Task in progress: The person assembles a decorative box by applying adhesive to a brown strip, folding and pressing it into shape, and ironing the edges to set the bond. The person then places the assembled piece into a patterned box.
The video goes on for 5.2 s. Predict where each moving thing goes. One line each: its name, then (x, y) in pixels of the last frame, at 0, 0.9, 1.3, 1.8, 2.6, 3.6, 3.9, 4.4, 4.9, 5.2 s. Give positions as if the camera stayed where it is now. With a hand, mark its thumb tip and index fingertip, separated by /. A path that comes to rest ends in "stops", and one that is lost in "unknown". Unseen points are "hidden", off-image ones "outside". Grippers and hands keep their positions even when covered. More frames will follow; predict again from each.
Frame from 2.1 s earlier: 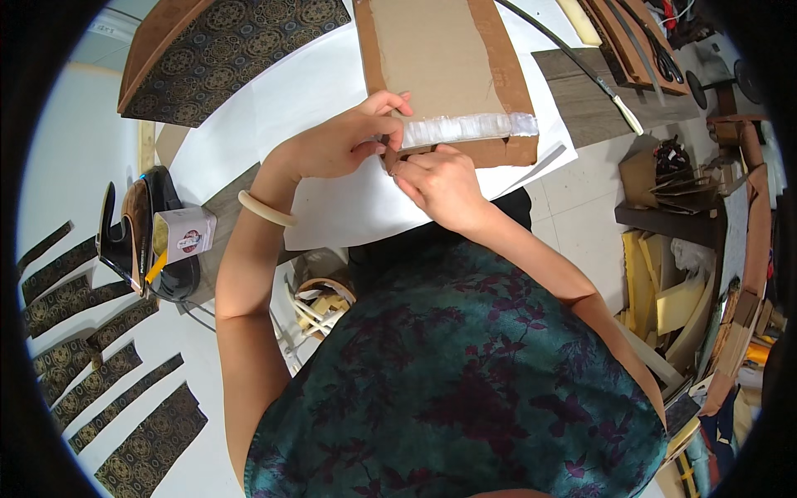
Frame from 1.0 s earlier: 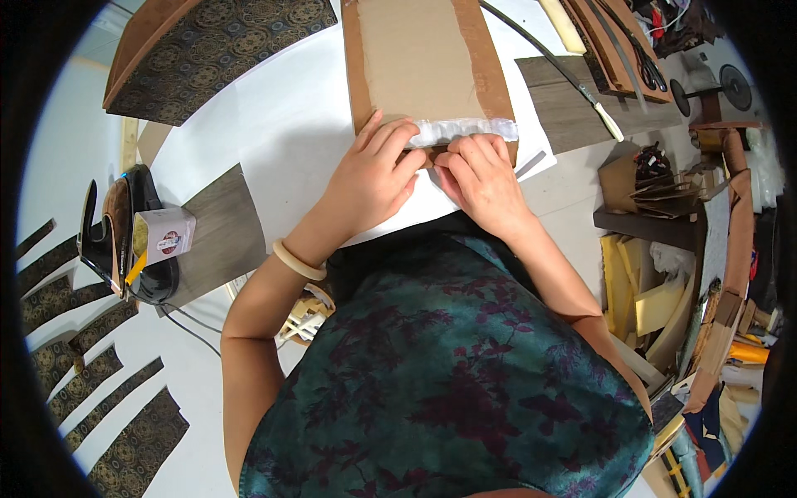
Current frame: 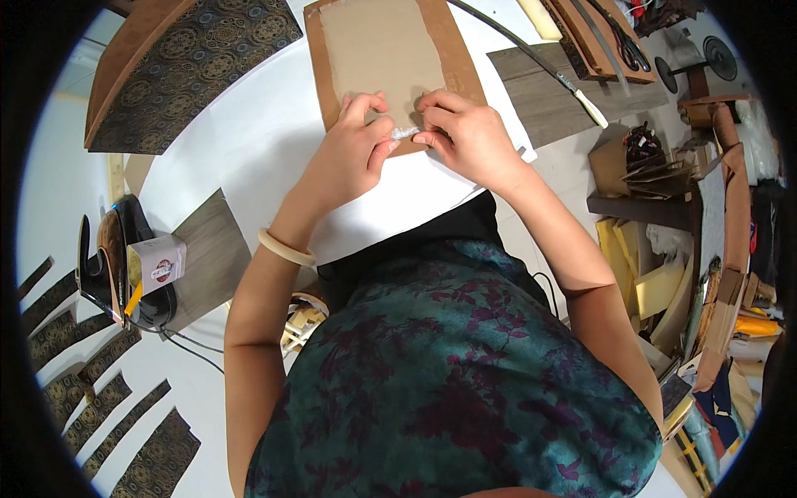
brown fabric-covered cardboard panel: (387, 62) (387, 67) (386, 65) (388, 69) (390, 64) (384, 58) (379, 60) outside (274, 63) (290, 100)
left hand: (392, 142)/(382, 144) (388, 133)/(381, 125) (389, 135)/(381, 126) (384, 135)/(383, 126) (406, 140)/(383, 128) (386, 115)/(381, 108) (281, 107)/(315, 75) unknown
right hand: (419, 137)/(434, 129) (421, 124)/(432, 118) (403, 138)/(418, 127) (404, 131)/(416, 126) (420, 130)/(440, 116) (420, 130)/(423, 91) (417, 143)/(383, 65) unknown

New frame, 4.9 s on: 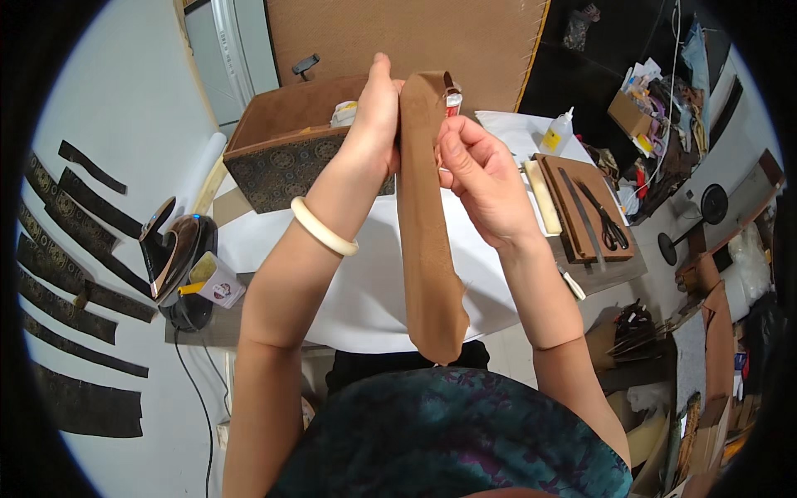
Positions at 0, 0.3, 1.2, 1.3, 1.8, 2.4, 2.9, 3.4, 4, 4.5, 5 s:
brown fabric-covered cardboard panel: (427, 218) (412, 234) (410, 227) (409, 228) (408, 230) (401, 234) (401, 234) (426, 236) (413, 238) (417, 237) (408, 240)
left hand: (378, 56)/(433, 93) (369, 93)/(417, 123) (386, 79)/(425, 117) (387, 78)/(425, 117) (389, 82)/(419, 123) (384, 80)/(410, 120) (383, 91)/(413, 123) (388, 77)/(409, 115) (378, 74)/(408, 117) (386, 73)/(407, 108) (376, 74)/(399, 108)
right hand: (445, 133)/(432, 144) (419, 155)/(418, 172) (418, 161)/(418, 186) (416, 161)/(416, 185) (415, 161)/(416, 180) (437, 126)/(435, 146) (412, 131)/(410, 149) (410, 131)/(412, 149) (407, 137)/(394, 150) (407, 141)/(412, 167) (418, 153)/(416, 180)

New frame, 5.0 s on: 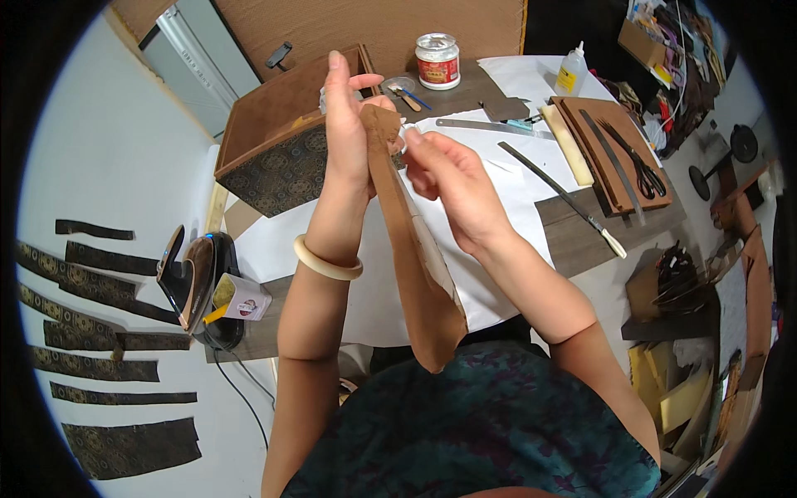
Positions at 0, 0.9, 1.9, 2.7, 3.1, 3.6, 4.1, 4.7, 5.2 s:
brown fabric-covered cardboard panel: (415, 237) (411, 240) (440, 214) (436, 227) (448, 238) (439, 232) (429, 232) (427, 226) (432, 233)
left hand: (331, 52)/(378, 81) (276, 79)/(355, 59) (358, 397)/(243, 54) (366, 391)/(278, 68) (375, 384)/(301, 57) (312, 325)/(293, 51) (301, 319)/(270, 74) (349, 287)/(251, 71) (281, 157)/(250, 48)
right hand: (406, 133)/(411, 164) (435, 107)/(440, 99) (435, 229)/(453, 183) (427, 195)/(447, 184) (410, 192)/(448, 202) (415, 173)/(455, 151) (400, 166)/(437, 149) (415, 142)/(434, 134) (400, 137)/(421, 111)

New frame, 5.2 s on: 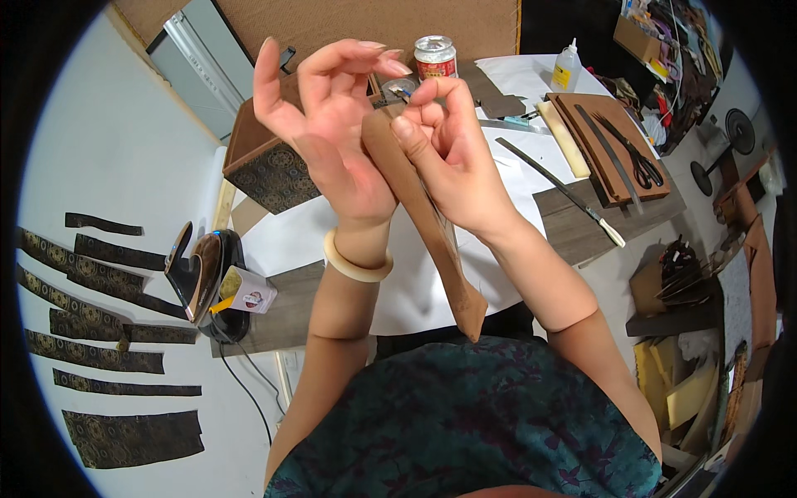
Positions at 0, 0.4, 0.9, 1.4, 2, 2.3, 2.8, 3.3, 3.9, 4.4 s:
brown fabric-covered cardboard panel: (423, 205) (417, 199) (426, 194) (413, 239) (461, 222) (493, 225) (491, 240) (500, 246) (494, 221) (501, 217)
left hand: (290, 132)/(261, 47) (256, 69)/(342, 10) (346, 57)/(377, 56) (490, 315)/(338, 184) (521, 302)/(417, 140) (525, 311)/(355, 159) (467, 217)/(439, 193) (500, 249)/(464, 207) (424, 217)/(429, 217) (437, 219)/(432, 213)
right hand: (394, 124)/(412, 102) (415, 79)/(408, 66) (504, 250)/(500, 184) (466, 241)/(466, 232) (496, 214)/(498, 203) (496, 227)/(504, 215) (473, 202)/(478, 192) (469, 233)/(476, 217) (469, 230)/(476, 215) (467, 235)/(489, 201)

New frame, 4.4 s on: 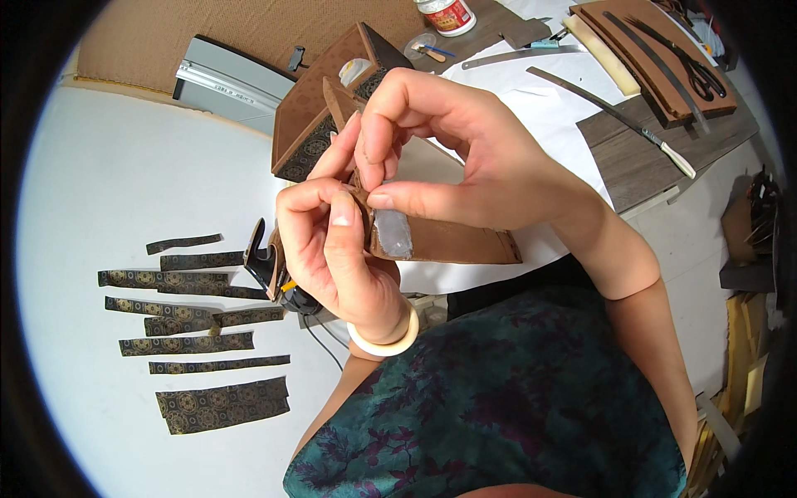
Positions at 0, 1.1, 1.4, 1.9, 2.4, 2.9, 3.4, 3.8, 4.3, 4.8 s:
brown fabric-covered cardboard panel: (421, 174) (406, 185) (395, 180) (401, 156) (408, 165) (399, 159) (401, 155) (391, 160) (399, 164) (399, 169)
left hand: (329, 201)/(340, 192) (372, 140)/(311, 87) (365, 155)/(308, 94) (472, 189)/(339, 129) (454, 204)/(318, 150) (443, 197)/(319, 151) (445, 197)/(329, 154) (445, 193)/(316, 156) (454, 176)/(326, 152) (458, 189)/(318, 151)
right hand: (377, 205)/(380, 166) (439, 168)/(472, 179) (433, 206)/(448, 138) (458, 160)/(439, 137) (473, 174)/(455, 178) (461, 177)/(434, 174) (456, 165)/(451, 155) (442, 203)/(401, 183) (419, 227)/(367, 110) (447, 224)/(428, 102)

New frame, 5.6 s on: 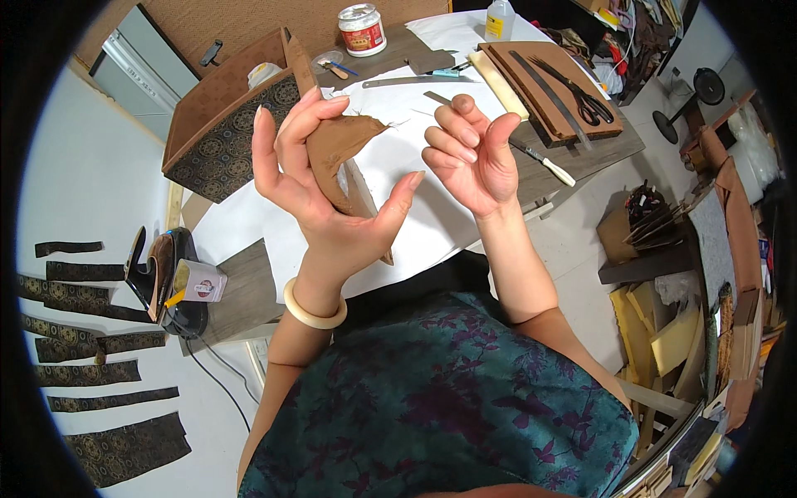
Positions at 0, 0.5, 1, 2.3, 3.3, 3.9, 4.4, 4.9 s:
brown fabric-covered cardboard panel: (334, 152) (343, 147) (347, 145) (351, 150) (298, 152) (301, 149) (296, 147) (295, 142)
left hand: (411, 169)/(280, 104) (414, 168)/(276, 100) (421, 165)/(297, 93) (212, 158)/(269, 13) (418, 225)/(205, 136) (393, 233)/(219, 132) (319, 166)/(216, 126) (322, 173)/(208, 130)
right hand: (525, 111)/(465, 108) (518, 134)/(494, 135) (587, 179)/(573, 180) (384, 89)/(438, 31) (349, 188)/(330, 168) (352, 207)/(332, 173) (343, 216)/(337, 199) (335, 140)/(334, 170)

